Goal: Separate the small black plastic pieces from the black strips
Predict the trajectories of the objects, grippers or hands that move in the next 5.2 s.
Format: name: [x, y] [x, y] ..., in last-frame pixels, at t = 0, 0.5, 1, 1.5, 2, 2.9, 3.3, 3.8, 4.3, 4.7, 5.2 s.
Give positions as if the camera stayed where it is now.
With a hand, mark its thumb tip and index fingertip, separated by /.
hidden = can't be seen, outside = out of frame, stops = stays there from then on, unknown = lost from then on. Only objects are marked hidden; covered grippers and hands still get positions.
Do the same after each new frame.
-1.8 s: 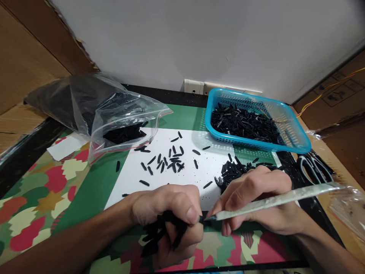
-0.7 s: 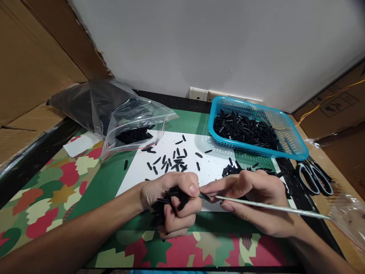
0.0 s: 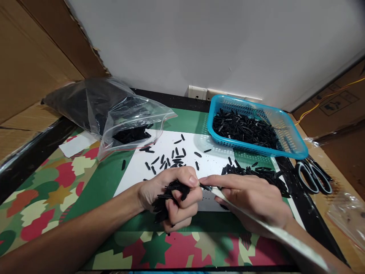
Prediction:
long white craft knife: [268, 227] [246, 203] [218, 200] [220, 197] stops
bunch of black strips: [169, 198] [181, 199] [177, 189] [183, 199] [177, 184] [181, 186] [182, 189] [181, 188] [180, 193] stops
small black plastic piece: [204, 186] [210, 183] [197, 161] [204, 176] hidden hidden hidden hidden hidden hidden hidden
left hand: [202, 185]/[169, 194] [205, 180]/[184, 196] [198, 165]/[179, 184] [204, 181]/[185, 194] [197, 164]/[184, 176] [200, 161]/[187, 178] [201, 163]/[188, 180] [200, 159]/[187, 182] [200, 169]/[188, 184] [201, 168]/[188, 185] [202, 167]/[188, 186]
right hand: [223, 196]/[215, 204] [223, 172]/[217, 177] [211, 173]/[208, 178] [209, 182]/[201, 174] [260, 126]/[252, 125] [211, 172]/[206, 175] [210, 169]/[207, 175] [210, 169]/[205, 171] [209, 173]/[206, 174] [209, 175]/[204, 172] [211, 173]/[206, 175]

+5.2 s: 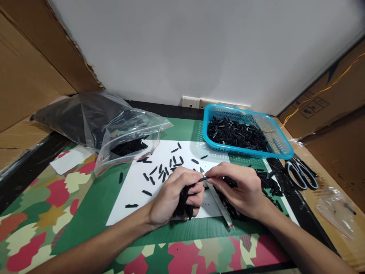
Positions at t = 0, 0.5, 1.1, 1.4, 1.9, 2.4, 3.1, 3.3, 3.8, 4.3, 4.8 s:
bunch of black strips: [184, 202] [184, 203] [186, 203] [185, 204] [187, 208] [185, 203] [183, 203] [184, 202] [189, 206] [193, 208] [186, 204]
small black plastic piece: [203, 179] [204, 173] [206, 174] [206, 177] [208, 181] [206, 180] [206, 178] [207, 178] [211, 181] [210, 181] [206, 177]
left hand: [202, 173]/[189, 194] [202, 171]/[189, 191] [205, 173]/[192, 195] [205, 175]/[193, 196] [210, 178]/[194, 200] [206, 177]/[191, 196] [205, 174]/[189, 195] [205, 174]/[190, 194] [212, 179]/[193, 199] [218, 182]/[198, 202] [207, 179]/[191, 199]
right hand: [211, 179]/[206, 181] [207, 177]/[204, 181] [208, 180]/[208, 186] [210, 179]/[208, 190] [210, 182]/[210, 193] [212, 181]/[216, 192] [210, 180]/[208, 191] [210, 180]/[208, 190] [211, 184]/[213, 197] [213, 188]/[218, 200] [212, 180]/[212, 189]

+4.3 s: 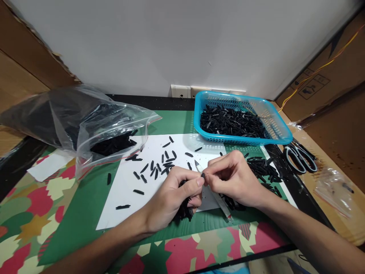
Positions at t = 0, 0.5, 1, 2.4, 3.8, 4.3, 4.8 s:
bunch of black strips: [184, 208] [176, 205] [175, 208] [175, 212] [175, 195] [178, 195] [179, 195]
left hand: [210, 177]/[190, 200] [199, 175]/[182, 198] [197, 176]/[181, 200] [200, 185]/[178, 203] [191, 163]/[180, 184] [189, 164]/[185, 183] [192, 161]/[186, 181]
right hand: [206, 183]/[213, 195] [204, 175]/[205, 185] [200, 178]/[208, 188] [212, 184]/[214, 185] [248, 125]/[250, 116] [186, 205]/[180, 195] [202, 189]/[192, 197]

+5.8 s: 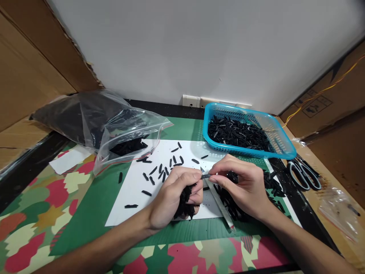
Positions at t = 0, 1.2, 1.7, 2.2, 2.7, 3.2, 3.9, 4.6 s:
small black plastic piece: hidden hidden hidden [206, 174] [205, 175] [226, 157] hidden hidden
left hand: [203, 173]/[192, 193] [200, 166]/[193, 194] [208, 164]/[198, 182] [201, 165]/[192, 190] [201, 174]/[190, 193] [199, 169]/[190, 192] [201, 168]/[199, 183] [201, 169]/[193, 190]
right hand: [209, 178]/[210, 180] [230, 156]/[227, 155] [201, 191]/[200, 189] [210, 173]/[211, 177] [207, 174]/[209, 177] [227, 160]/[226, 159] [205, 189]/[199, 190] [210, 182]/[207, 181]

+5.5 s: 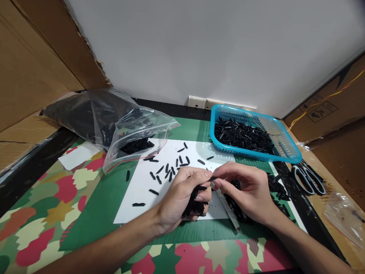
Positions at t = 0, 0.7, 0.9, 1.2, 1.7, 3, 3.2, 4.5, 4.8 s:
bunch of black strips: [194, 202] [194, 200] [194, 200] [193, 197] [195, 197] [194, 198] [194, 199] [183, 192] [187, 194]
small black plastic piece: [213, 179] [211, 178] [211, 180] [219, 174] hidden hidden hidden hidden hidden
small black plastic piece: hidden hidden hidden hidden hidden [213, 175] [212, 174] [203, 166] [204, 169]
left hand: [213, 171]/[199, 189] [210, 169]/[200, 187] [209, 168]/[202, 183] [207, 167]/[198, 184] [207, 169]/[198, 181] [211, 168]/[199, 187] [209, 166]/[197, 186] [200, 162]/[185, 180] [201, 166]/[187, 181]
right hand: [215, 181]/[212, 179] [215, 181]/[211, 179] [216, 182]/[213, 179] [225, 178]/[220, 178] [225, 172]/[224, 165] [221, 176]/[218, 180] [218, 177]/[216, 172] unknown

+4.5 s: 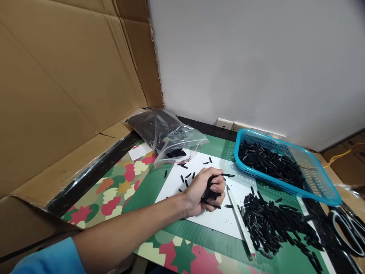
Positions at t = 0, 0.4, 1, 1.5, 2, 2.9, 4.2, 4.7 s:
bunch of black strips: [210, 192] [212, 194] [211, 193] [215, 195] [216, 195] [221, 199] stops
left hand: [226, 171]/[212, 183] [227, 175]/[213, 184] [227, 171]/[215, 184] [231, 173]/[218, 190] [232, 173]/[219, 189] [236, 173]/[229, 193] [232, 177]/[224, 200] [232, 178]/[224, 200]

